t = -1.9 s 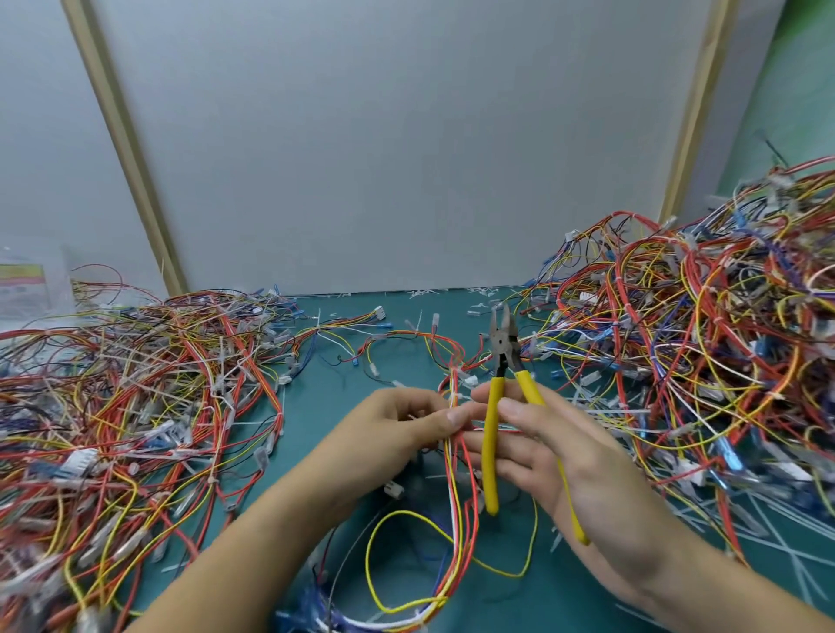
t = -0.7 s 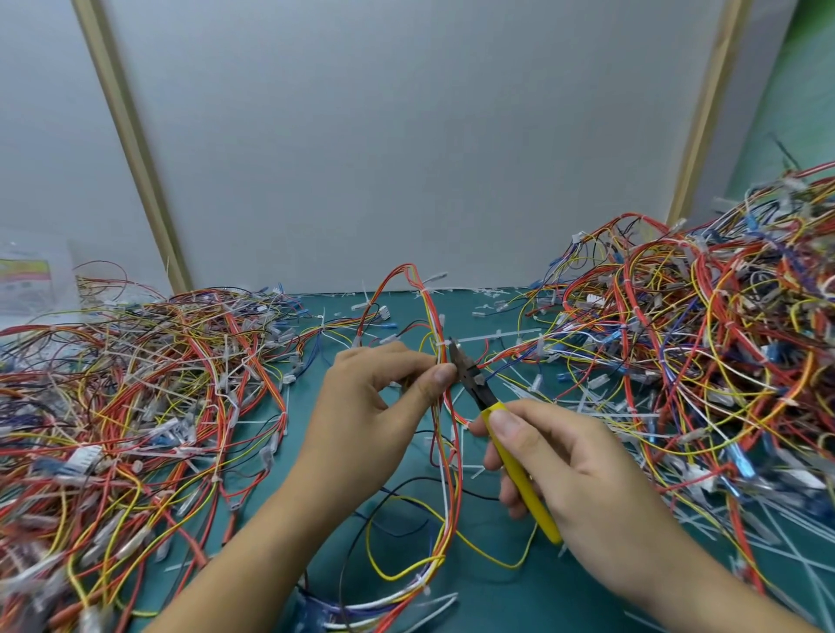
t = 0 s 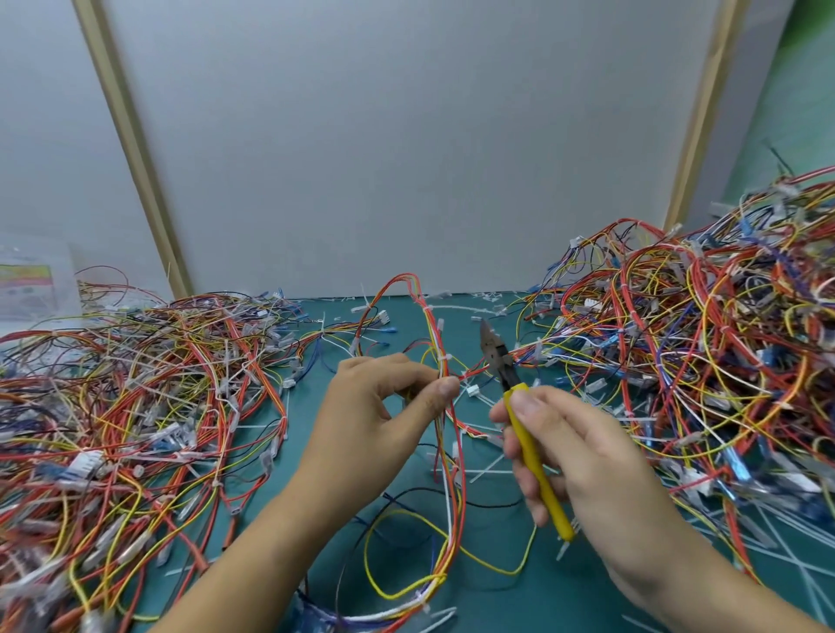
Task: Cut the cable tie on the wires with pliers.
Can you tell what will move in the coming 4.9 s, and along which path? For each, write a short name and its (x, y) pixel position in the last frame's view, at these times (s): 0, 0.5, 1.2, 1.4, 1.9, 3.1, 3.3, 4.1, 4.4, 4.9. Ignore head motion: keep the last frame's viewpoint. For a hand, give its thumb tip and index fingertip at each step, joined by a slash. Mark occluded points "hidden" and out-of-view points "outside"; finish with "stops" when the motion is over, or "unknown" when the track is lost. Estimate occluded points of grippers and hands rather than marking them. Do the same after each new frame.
yellow-handled cutting pliers: (518, 402) (530, 385) (537, 382) (538, 381) (551, 376) (494, 420) stops
red, yellow and white wire bundle: (453, 457) (508, 472) (493, 477) (495, 481) (498, 485) (459, 423) stops
left hand: (458, 378)/(452, 404) (489, 412)/(459, 420) (492, 429)/(484, 444) (492, 435)/(486, 452) (491, 435)/(482, 452) (445, 375)/(437, 319) (444, 374)/(435, 317) (450, 379)/(444, 324) stops
right hand: (508, 390)/(488, 426) (494, 425)/(495, 396) (502, 415)/(502, 399) (500, 419)/(505, 401) (504, 415)/(513, 389) (489, 431)/(468, 442) (489, 431)/(466, 445) (484, 423)/(469, 445) (484, 414)/(465, 441) (492, 424)/(466, 444)

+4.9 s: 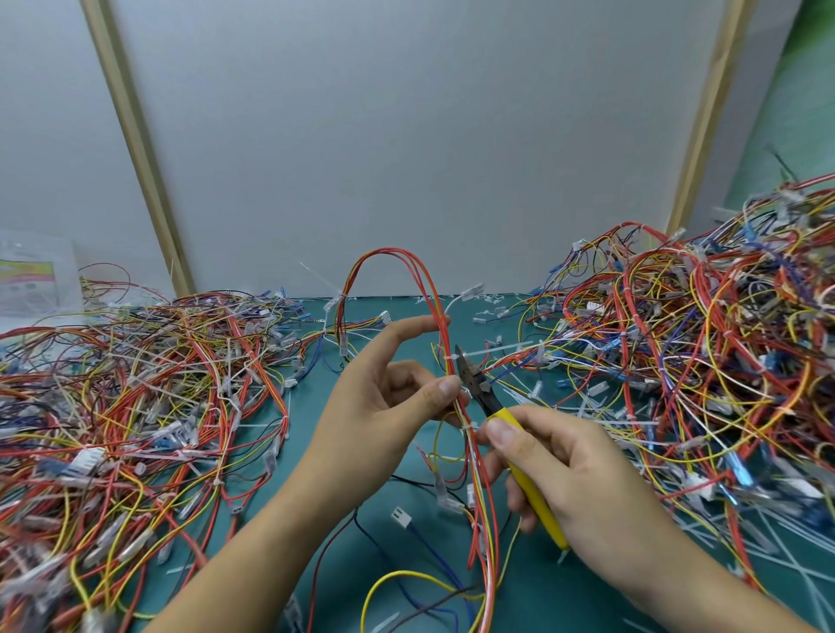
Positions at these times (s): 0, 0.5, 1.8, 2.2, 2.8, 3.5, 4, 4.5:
yellow-handled cutting pliers: (502, 419) (501, 421) (517, 418) (567, 369) (533, 393) (566, 373) (545, 384) (565, 372)
red, yellow and white wire bundle: (466, 426) (467, 428) (467, 429) (449, 472) (440, 480) (463, 481) (471, 486) (472, 484)
left hand: (453, 382)/(448, 325) (454, 383)/(449, 326) (454, 383)/(450, 327) (450, 415)/(481, 380) (439, 360)/(465, 366) (442, 368)/(432, 365) (471, 405)/(473, 385) (481, 417)/(489, 386)
right hand: (497, 426)/(470, 446) (491, 424)/(471, 448) (505, 418)/(489, 462) (541, 392)/(526, 392) (501, 418)/(495, 413) (529, 405)/(524, 388) (506, 419)/(514, 402) (512, 406)/(529, 388)

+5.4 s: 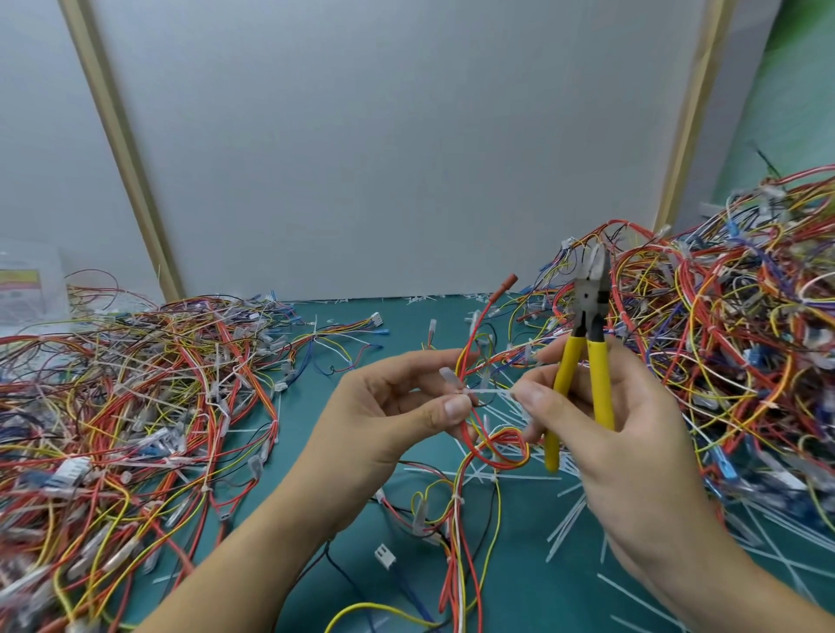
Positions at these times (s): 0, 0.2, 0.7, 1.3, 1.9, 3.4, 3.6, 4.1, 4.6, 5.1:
yellow-handled cutting pliers: (586, 347) (597, 333) (490, 417) (490, 417) (497, 419) (515, 407) (487, 446) (512, 407) (534, 386) (557, 362)
red, yellow and white wire bundle: (458, 493) (459, 489) (448, 485) (448, 485) (448, 485) (414, 454) (377, 429) (417, 449) (523, 466) (449, 468)
left hand: (467, 407)/(471, 362) (442, 383)/(444, 344) (423, 365)/(418, 330) (427, 365)/(421, 328) (433, 373)/(428, 333) (417, 366)/(426, 381) (347, 330)/(372, 333) (384, 344)/(389, 332) (501, 609)/(519, 509) (478, 548)/(449, 498)
right hand: (520, 386)/(537, 367) (563, 349)/(547, 354) (468, 419)/(462, 436) (467, 425)/(460, 442) (481, 426)/(515, 471) (501, 406)/(482, 417) (474, 456)/(477, 447) (495, 420)/(504, 405) (519, 386)/(523, 383) (545, 353)/(544, 368)

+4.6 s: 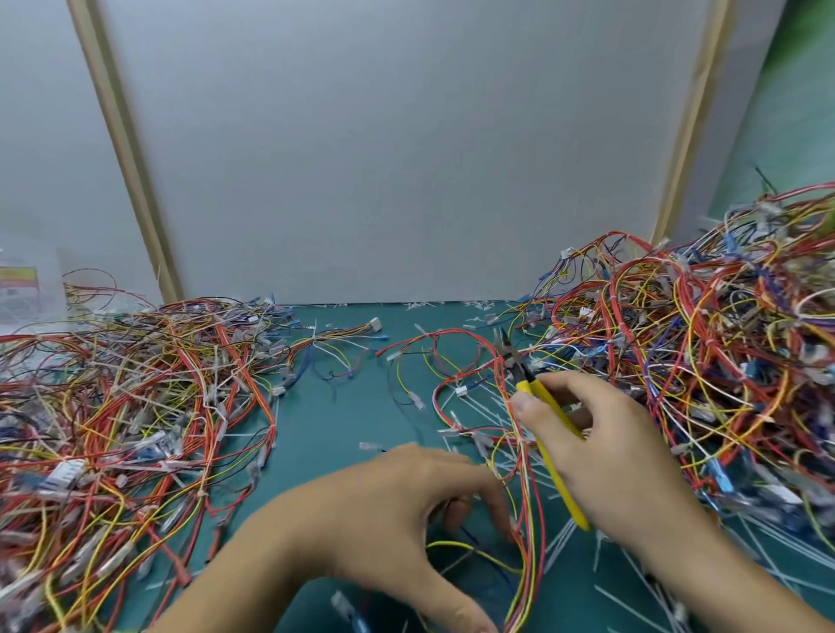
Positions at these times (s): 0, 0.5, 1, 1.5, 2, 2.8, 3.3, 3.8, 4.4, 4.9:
yellow-handled cutting pliers: (534, 395) (557, 372) (531, 385) (534, 370) (514, 398) (514, 390) (520, 385) (534, 388) (532, 398) (521, 407)
red, yellow and white wire bundle: (522, 476) (448, 477) (360, 371) (368, 385) (397, 462) (412, 449) (406, 463) (432, 468) (446, 456) (443, 457)
left hand: (499, 621)/(517, 519) (476, 558)/(447, 508) (372, 361)/(348, 354) (375, 392)/(399, 341) (419, 361)/(459, 461) (444, 402)/(459, 381) (419, 375)/(437, 426) (452, 402)/(480, 469) (504, 470)/(475, 454) (460, 414)/(460, 427)
right hand: (519, 396)/(522, 393) (545, 363)/(544, 378) (533, 376)/(502, 388) (547, 363)/(501, 367) (531, 393)/(479, 383) (513, 376)/(481, 391) (524, 381)/(475, 383) (488, 414)/(488, 403) (498, 409)/(489, 413) (485, 415)/(483, 427)

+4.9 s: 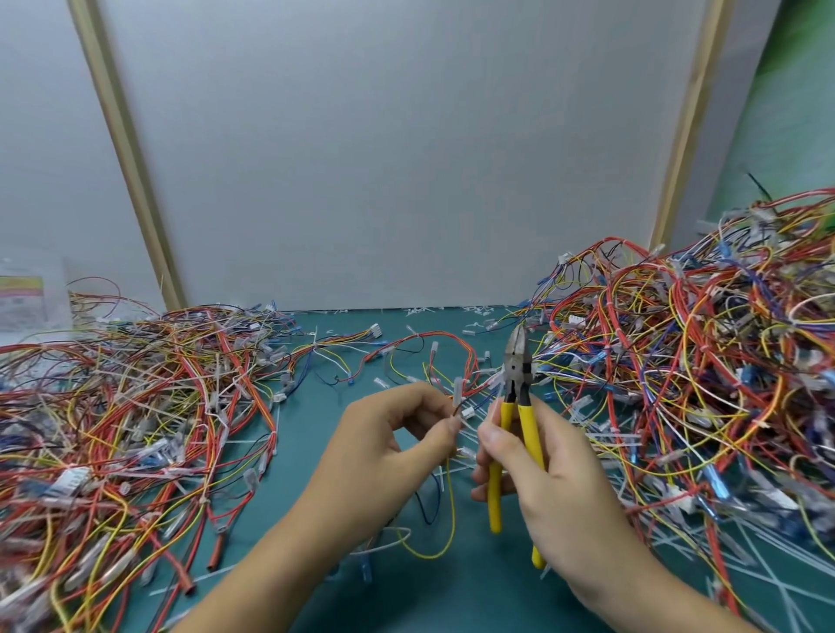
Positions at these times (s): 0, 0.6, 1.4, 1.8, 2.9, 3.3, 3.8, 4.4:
yellow-handled cutting pliers: (517, 414) (523, 413) (526, 412) (538, 405) (488, 441) (491, 440) stops
red, yellow and white wire bundle: (441, 463) (437, 472) (439, 476) (446, 472) (412, 450) stops
left hand: (457, 421)/(457, 434) (450, 423)/(450, 437) (464, 432)/(452, 441) (467, 443)/(462, 434) (430, 384)/(430, 377) (431, 386)/(429, 379) (430, 385)/(420, 388) (429, 384)/(421, 387)
right hand: (482, 422)/(480, 434) (489, 420)/(488, 438) (490, 420)/(494, 436) (504, 414)/(501, 429) (471, 445)/(473, 459) (474, 444)/(481, 466) (473, 440)/(490, 476) (474, 434)/(488, 474)

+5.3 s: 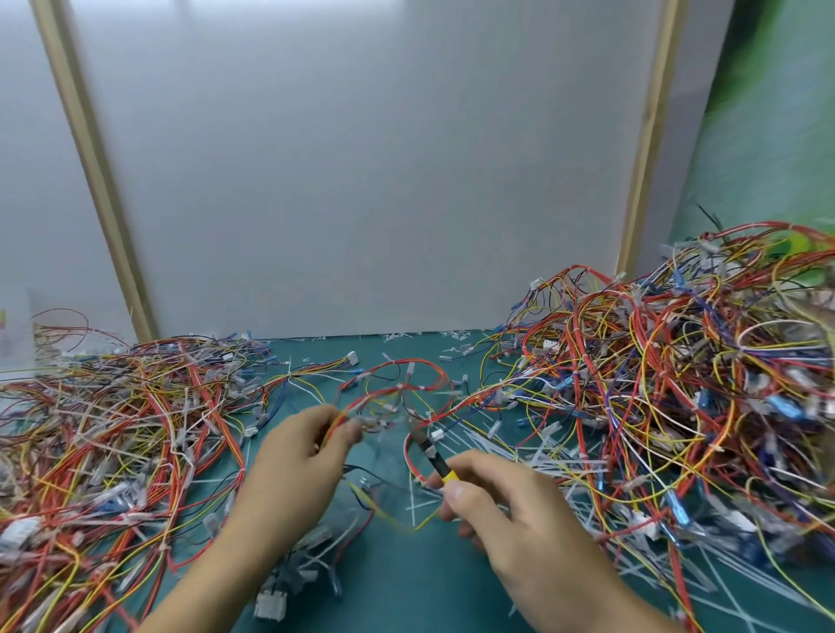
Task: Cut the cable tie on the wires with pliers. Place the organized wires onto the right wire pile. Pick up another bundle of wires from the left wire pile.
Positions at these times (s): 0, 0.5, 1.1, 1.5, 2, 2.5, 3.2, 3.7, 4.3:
yellow-handled cutting pliers: (450, 479) (420, 585) (420, 625) stops
red, yellow and white wire bundle: (346, 450) (268, 330) (417, 200) (523, 337) (714, 117) hidden hidden hidden hidden
red and yellow wire bundle: hidden hidden hidden hidden hidden hidden (211, 458) (273, 437) (349, 336)
left hand: (358, 418)/(354, 449) (258, 310)/(270, 329) (427, 189)/(435, 194) (455, 584)/(483, 448) (488, 527)/(528, 421) (178, 463)/(137, 487) (239, 479)/(229, 490) (320, 470)/(314, 491) (207, 448)/(202, 412)
right hand: (453, 486)/(431, 487) (398, 600)/(375, 533) (483, 391)/(423, 408) (472, 256)/(464, 330) (657, 101)/(704, 154) (354, 471)/(367, 455) (302, 524)/(308, 526) (334, 418)/(309, 458) (432, 353)/(416, 366)

